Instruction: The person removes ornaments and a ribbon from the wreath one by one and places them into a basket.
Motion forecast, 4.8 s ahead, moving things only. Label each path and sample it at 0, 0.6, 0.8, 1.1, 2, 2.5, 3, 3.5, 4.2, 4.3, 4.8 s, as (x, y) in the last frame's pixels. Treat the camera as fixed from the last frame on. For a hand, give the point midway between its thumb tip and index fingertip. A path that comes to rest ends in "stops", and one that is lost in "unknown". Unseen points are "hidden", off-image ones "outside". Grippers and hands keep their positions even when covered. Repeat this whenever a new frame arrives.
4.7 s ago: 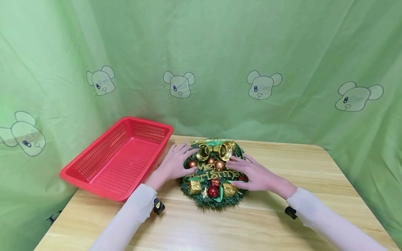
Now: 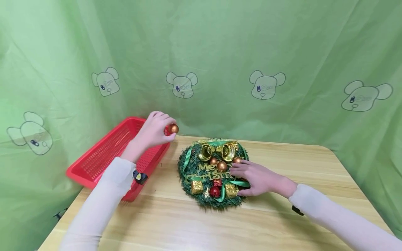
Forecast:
copper-gold ball ornament: (174, 129) (154, 122) (154, 126) (153, 129) (158, 136) (151, 139) (147, 141) stops
left hand: (185, 129) (166, 123) (165, 127) (165, 130) (171, 137) (164, 139) (159, 141) (158, 141) (161, 136) (162, 134) (166, 125)

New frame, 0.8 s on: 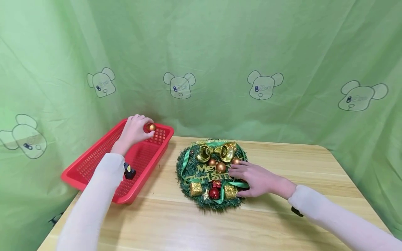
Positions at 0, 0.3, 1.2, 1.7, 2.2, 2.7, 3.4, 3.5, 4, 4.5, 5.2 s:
copper-gold ball ornament: (151, 128) (151, 131) (156, 137) (149, 140) (144, 143) stops
left hand: (163, 128) (163, 131) (168, 138) (162, 140) (157, 142) (156, 142) (159, 137) (160, 135) (163, 126) (176, 120) (206, 127)

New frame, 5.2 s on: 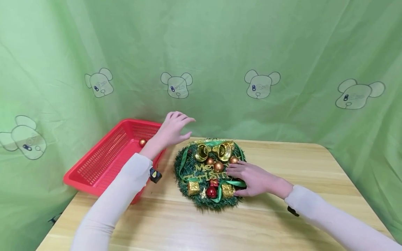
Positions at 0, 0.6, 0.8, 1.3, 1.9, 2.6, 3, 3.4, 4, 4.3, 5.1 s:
left hand: (204, 127) (225, 149) (229, 154) (231, 163) (230, 166) (230, 167) (230, 167) (230, 168) (230, 168) (230, 166) (230, 162)

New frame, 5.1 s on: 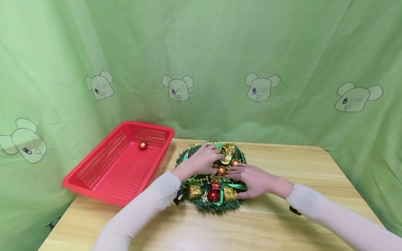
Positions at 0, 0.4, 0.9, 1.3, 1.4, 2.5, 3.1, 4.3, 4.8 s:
copper-gold ball ornament: (221, 171) (221, 170) (221, 169) (222, 164) (221, 163) (231, 167) (232, 163) (209, 149) (193, 140)
left hand: (231, 164) (233, 167) (233, 169) (233, 165) (233, 165) (242, 167) (244, 163) (221, 149) (204, 139)

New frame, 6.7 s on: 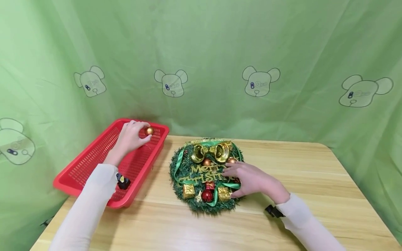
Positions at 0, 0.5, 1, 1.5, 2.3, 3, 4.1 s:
copper-gold ball ornament: (149, 131) (149, 132) (146, 134) (143, 138) (145, 141) (146, 144) (146, 146)
left hand: (161, 131) (161, 132) (158, 134) (156, 138) (157, 142) (158, 143) (160, 128)

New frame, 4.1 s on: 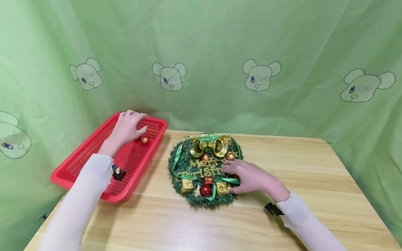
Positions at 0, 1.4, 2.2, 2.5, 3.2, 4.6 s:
shiny red ball ornament: (205, 190) (205, 190) (205, 190) (205, 190) (204, 191) (199, 173)
left hand: (158, 123) (219, 172) (219, 188) (217, 190) (216, 191) (211, 173)

